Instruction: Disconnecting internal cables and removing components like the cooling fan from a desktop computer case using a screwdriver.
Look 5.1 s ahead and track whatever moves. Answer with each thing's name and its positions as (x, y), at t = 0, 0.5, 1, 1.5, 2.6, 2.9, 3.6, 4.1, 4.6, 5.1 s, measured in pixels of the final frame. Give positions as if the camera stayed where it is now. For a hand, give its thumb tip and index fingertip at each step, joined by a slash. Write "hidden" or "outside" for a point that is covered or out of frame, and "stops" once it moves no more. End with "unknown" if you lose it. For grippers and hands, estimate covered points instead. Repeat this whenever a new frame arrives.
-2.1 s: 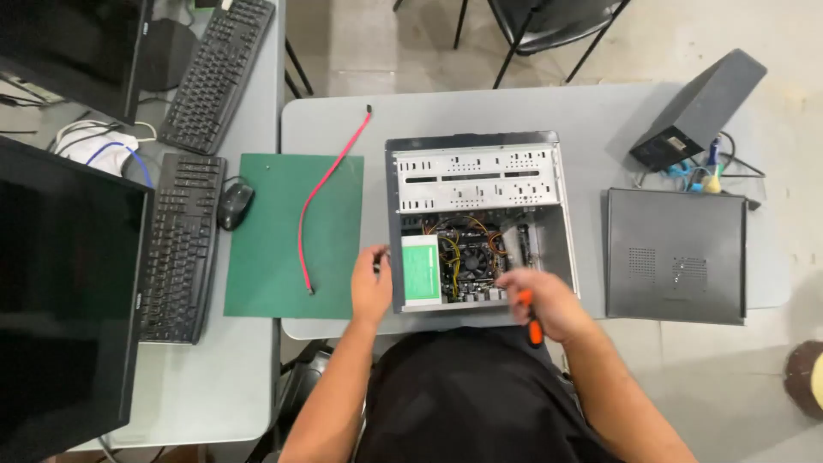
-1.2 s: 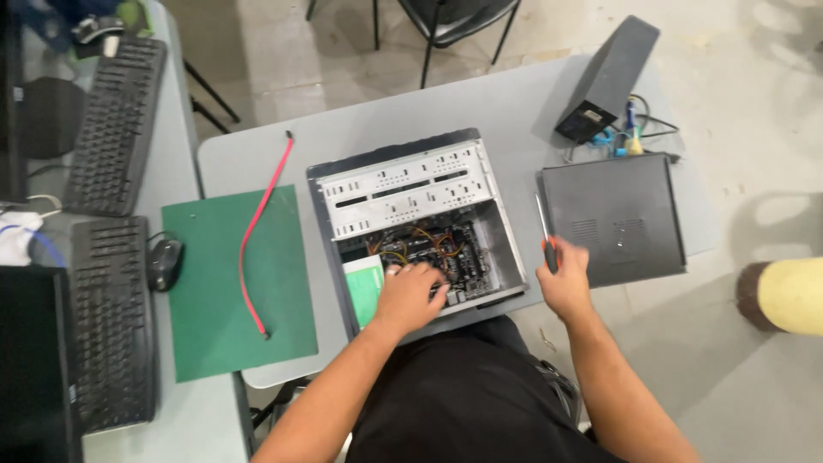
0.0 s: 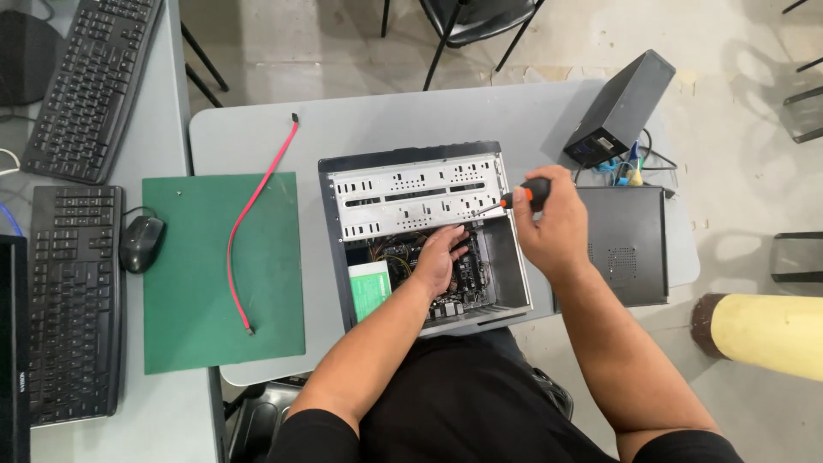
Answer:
orange and black screwdriver: (508, 201) (509, 198) (507, 194) (520, 185) (499, 205) (506, 206) (511, 206) (499, 201) (493, 206) (501, 199)
right hand: (522, 189)/(531, 179) (523, 184)/(536, 176) (503, 163)/(554, 183) (530, 148)/(570, 167) (502, 212)/(508, 202) (495, 208)/(493, 204) (519, 193)/(528, 205) (501, 181)/(497, 179) (493, 193)/(490, 193) (502, 178)/(507, 166)

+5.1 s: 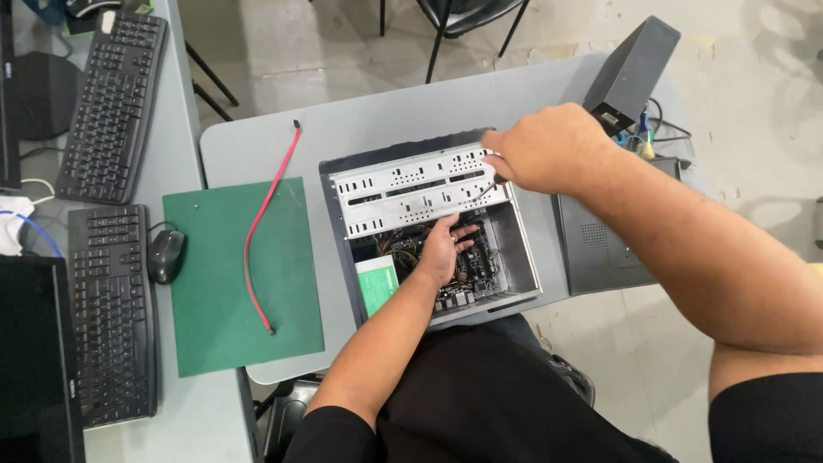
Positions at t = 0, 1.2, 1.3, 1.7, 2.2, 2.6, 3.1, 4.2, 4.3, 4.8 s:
orange and black screwdriver: (496, 181) (495, 170) (505, 165) (504, 162) (511, 155) (512, 160) (511, 161) (490, 172) (536, 172) (618, 238)
left hand: (455, 215)/(462, 210) (505, 179)/(508, 168) (504, 179)/(503, 171) (505, 180)/(490, 168) (508, 180)/(494, 166) (499, 173)/(507, 164) (503, 184)/(501, 177) (467, 192)/(459, 191) stops
right hand: (494, 160)/(500, 148) (500, 182)/(492, 163) (492, 178)/(507, 143) (484, 160)/(527, 170) (496, 159)/(530, 152) (494, 182)/(515, 128) (498, 178)/(509, 127) (495, 180)/(503, 163) (527, 177)/(535, 160) (664, 228)/(659, 234)

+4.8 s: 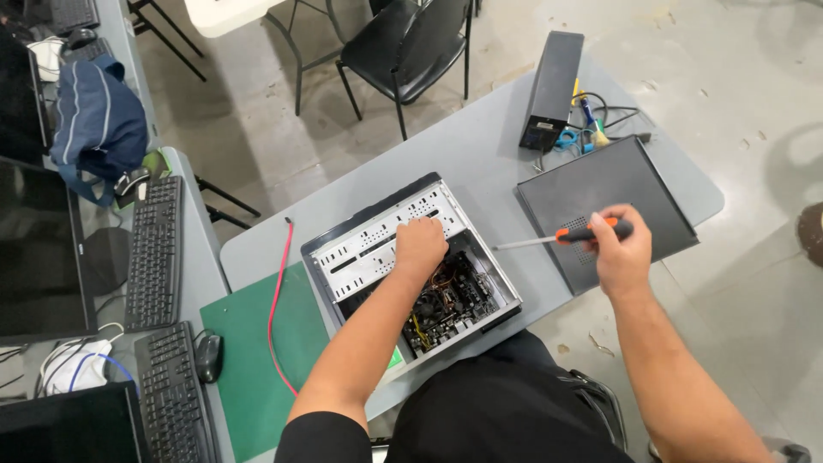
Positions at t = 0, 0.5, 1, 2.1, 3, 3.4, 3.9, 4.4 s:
orange and black screwdriver: (562, 235) (569, 253) (558, 275) (567, 250) (585, 278) (600, 283) (608, 286) (544, 312)
left hand: (437, 237)/(429, 237) (435, 235)/(432, 237) (438, 234)/(437, 239) (251, 344)/(256, 338) (218, 316)/(219, 309) (221, 316)/(217, 311) (300, 289)/(309, 281) (461, 232)/(437, 245)
right hand: (596, 214)/(597, 221) (604, 247)/(595, 257) (586, 268)/(575, 279) (594, 251)/(589, 265) (610, 274)/(597, 278) (628, 279)/(620, 289) (645, 263)/(634, 283) (524, 283)/(526, 285)

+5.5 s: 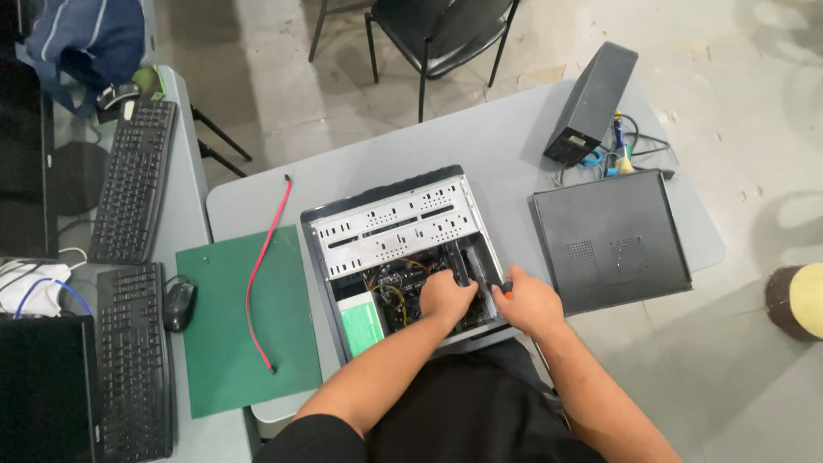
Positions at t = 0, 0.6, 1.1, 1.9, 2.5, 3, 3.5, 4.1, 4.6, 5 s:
orange and black screwdriver: (509, 288) (529, 298) (533, 298) hidden hidden hidden (523, 282) (491, 280) (542, 313) (505, 283)
hard drive with blue and white label: (459, 266) (452, 269) (451, 265) (265, 308) (223, 213) (242, 206) stops
left hand: (471, 283)/(462, 293) (465, 291)/(459, 300) (395, 297)/(389, 302) (231, 326)/(237, 315) (228, 232)/(217, 216) (259, 217)/(250, 203) (279, 300)/(286, 291) (406, 318)/(407, 312) (427, 275)/(426, 274) (397, 322)/(393, 313)
right hand: (494, 290)/(510, 290) (444, 274)/(466, 278) (456, 280)/(476, 283) (427, 287)/(422, 293) (510, 290)/(504, 304) (523, 322)/(516, 329) (540, 240)/(530, 259) (518, 266)/(510, 270) (586, 314)/(575, 310) (532, 278)/(523, 277)

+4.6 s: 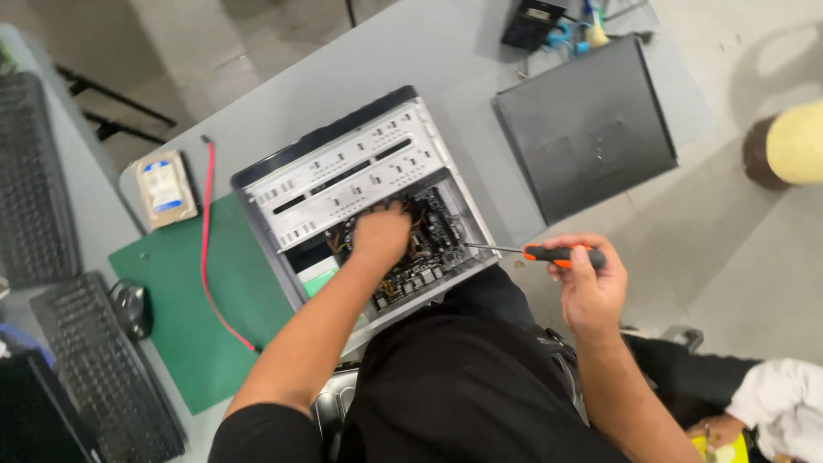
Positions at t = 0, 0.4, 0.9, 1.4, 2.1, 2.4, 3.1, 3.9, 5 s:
orange and black screwdriver: (532, 253) (486, 229) (409, 223) (489, 193) (399, 230) (394, 235) (377, 240) (381, 239) (436, 207)
left hand: (401, 226)/(399, 225) (378, 288)/(371, 278) (373, 289)/(368, 300) (374, 284)/(362, 307) (377, 286)/(370, 294) stops
right hand: (582, 246)/(568, 242) (516, 219)/(506, 219) (417, 208)/(416, 208) (541, 168)/(529, 176) (400, 213)/(406, 212) (393, 220)/(396, 214) (370, 248)/(385, 232) (367, 245)/(381, 236) (459, 183)/(466, 181)

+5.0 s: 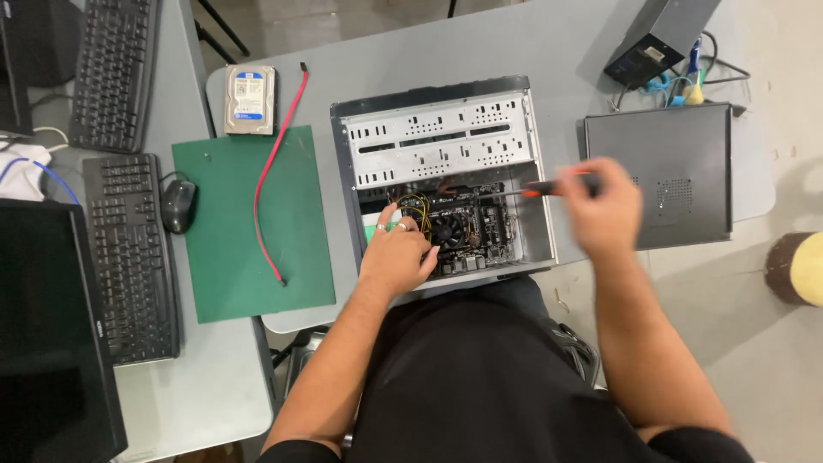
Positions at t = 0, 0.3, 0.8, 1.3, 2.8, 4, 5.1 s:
orange and black screwdriver: (532, 190) (624, 198) (615, 224) (606, 222) (624, 244) (630, 250) (634, 265)
left hand: (436, 250)/(425, 256) (440, 248)/(427, 252) (450, 247)/(449, 227) (470, 254)/(471, 234) (474, 257)/(472, 251) stops
right hand: (565, 174)/(572, 174) (658, 214)/(626, 228) (645, 245)/(613, 245) (644, 238)/(621, 260) (673, 261)/(646, 278) (674, 266)/(654, 287) (676, 281)/(655, 301)

